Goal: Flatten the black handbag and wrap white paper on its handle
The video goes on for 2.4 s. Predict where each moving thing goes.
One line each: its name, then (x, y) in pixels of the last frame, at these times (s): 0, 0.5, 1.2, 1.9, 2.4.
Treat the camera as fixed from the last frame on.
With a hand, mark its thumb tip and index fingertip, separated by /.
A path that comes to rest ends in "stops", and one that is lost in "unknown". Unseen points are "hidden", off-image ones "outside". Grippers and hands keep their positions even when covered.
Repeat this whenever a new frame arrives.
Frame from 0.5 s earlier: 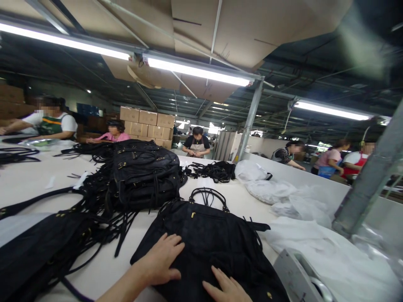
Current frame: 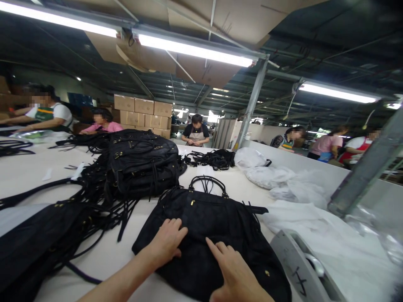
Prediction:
black handbag: (208, 237) (211, 242) (206, 241) (207, 245) (202, 251)
left hand: (178, 257)/(184, 237) (180, 242)/(182, 238) (187, 253)/(193, 247) (185, 263)/(190, 273) (186, 274)/(191, 278)
right hand: outside/(206, 240) (218, 287)/(212, 253) (223, 270)/(217, 257) (248, 295)/(231, 286) outside/(237, 287)

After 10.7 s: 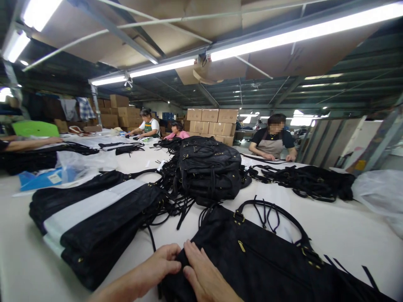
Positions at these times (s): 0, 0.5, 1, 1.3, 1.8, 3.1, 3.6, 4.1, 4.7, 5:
black handbag: (264, 267) (259, 273) (258, 279) (252, 277) (241, 267) (258, 244) (255, 242) (257, 241) (247, 238) (243, 234)
left hand: (179, 273)/(185, 264) (175, 275)/(178, 262) (169, 287)/(175, 264) (176, 270)/(175, 258) (175, 271)/(176, 262) (281, 287)/(291, 283) unknown
right hand: (186, 272)/(183, 246) (180, 283)/(181, 249) (184, 271)/(183, 245) (191, 260)/(189, 243) (191, 267)/(188, 249) unknown

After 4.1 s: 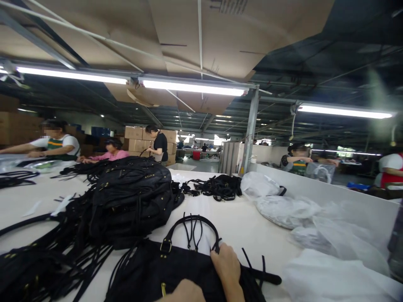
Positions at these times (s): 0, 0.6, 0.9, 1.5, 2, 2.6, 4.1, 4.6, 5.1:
black handbag: (184, 273) (174, 274) (169, 273) (170, 276) (173, 276) (190, 283) (196, 272) (195, 269) (173, 268)
white paper strip: hidden hidden hidden hidden hidden hidden outside outside (227, 275)
left hand: outside (201, 250)/(198, 239) (206, 256)/(210, 260) (200, 248)/(204, 248) (200, 248)/(205, 244) (190, 206)/(196, 207) (196, 210)/(198, 209) stops
right hand: (217, 252)/(218, 252) (217, 235)/(214, 236) (215, 233)/(216, 234) (215, 237)/(216, 228) (210, 228)/(210, 228) (218, 245)/(214, 242) (343, 290)/(347, 292) outside (225, 274)/(224, 277)

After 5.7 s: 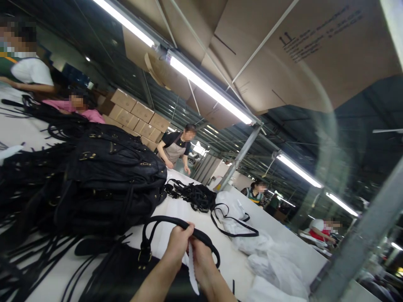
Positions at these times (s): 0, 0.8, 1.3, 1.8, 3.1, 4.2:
black handbag: (140, 279) (145, 281) (145, 281) (146, 277) (183, 282) (183, 293)
white paper strip: (192, 268) (208, 223) (201, 217) (204, 220) (205, 238) (208, 241)
left hand: (198, 224)/(195, 228) (197, 226)/(193, 221) (198, 227)/(196, 223) (194, 221)/(198, 229) (199, 229)/(203, 231) (198, 239)/(206, 246)
right hand: (186, 233)/(191, 235) (202, 224)/(201, 227) (198, 216)/(198, 221) (201, 216)/(201, 218) (207, 230)/(201, 244) (220, 233)/(216, 238)

